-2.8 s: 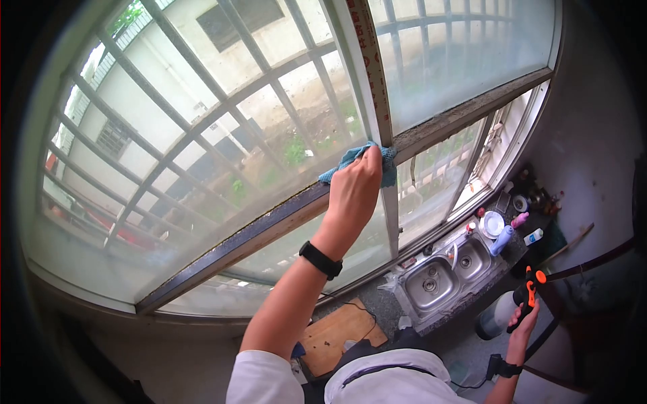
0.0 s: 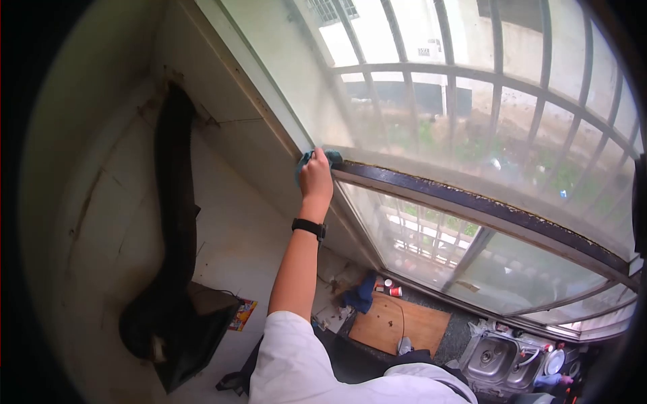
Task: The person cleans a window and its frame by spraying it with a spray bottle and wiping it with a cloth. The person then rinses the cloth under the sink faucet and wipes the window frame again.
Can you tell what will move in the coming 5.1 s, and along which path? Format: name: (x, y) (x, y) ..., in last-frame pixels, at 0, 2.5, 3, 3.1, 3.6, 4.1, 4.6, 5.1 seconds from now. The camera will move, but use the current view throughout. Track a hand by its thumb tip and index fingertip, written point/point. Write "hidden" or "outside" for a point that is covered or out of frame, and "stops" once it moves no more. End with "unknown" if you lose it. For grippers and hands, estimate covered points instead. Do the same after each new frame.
blue cleaning cloth: (319, 161) (345, 166) (376, 172) (424, 184) (607, 259) (581, 239) (334, 166) (329, 179)
spray bottle with orange and black pump: hidden (551, 391) (545, 398) (545, 395) outside outside (569, 378) (576, 373)
left hand: (320, 156)/(320, 153) (344, 164)/(349, 163) (372, 174)/(378, 169) (424, 187)/(430, 183) (613, 271)/(612, 274) (578, 252)/(583, 248) (330, 165)/(332, 159) (317, 184)/(322, 172)

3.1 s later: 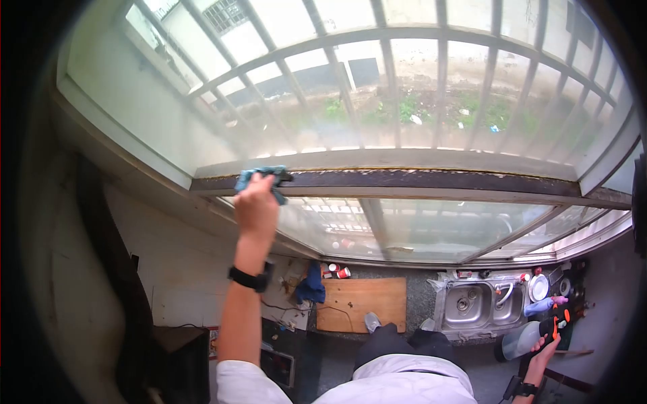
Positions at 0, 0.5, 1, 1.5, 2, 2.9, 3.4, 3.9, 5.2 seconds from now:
blue cleaning cloth: (265, 180) (538, 186) (480, 176) (207, 186) (198, 202) (279, 288) (283, 297) (276, 348) (269, 381)
spray bottle with orange and black pump: (528, 337) (528, 348) (536, 346) (539, 324) (544, 321) (515, 331) (477, 326) (457, 302) (446, 293)
left hand: (265, 182)/(271, 176) (553, 197)/(553, 201) (480, 192)/(487, 185) (202, 187)/(205, 180) (190, 209)/(191, 198) (262, 283)/(248, 275) (272, 293)/(259, 289) (265, 355)/(254, 351) (258, 386)/(249, 384)
right hand: (561, 330)/(547, 334) (554, 347)/(541, 349) (563, 341)/(550, 343) (572, 329)/(555, 332) (590, 330)/(573, 331) (556, 333)/(539, 339) (517, 328)/(504, 333) (485, 292)/(480, 302) (457, 281)/(460, 290)

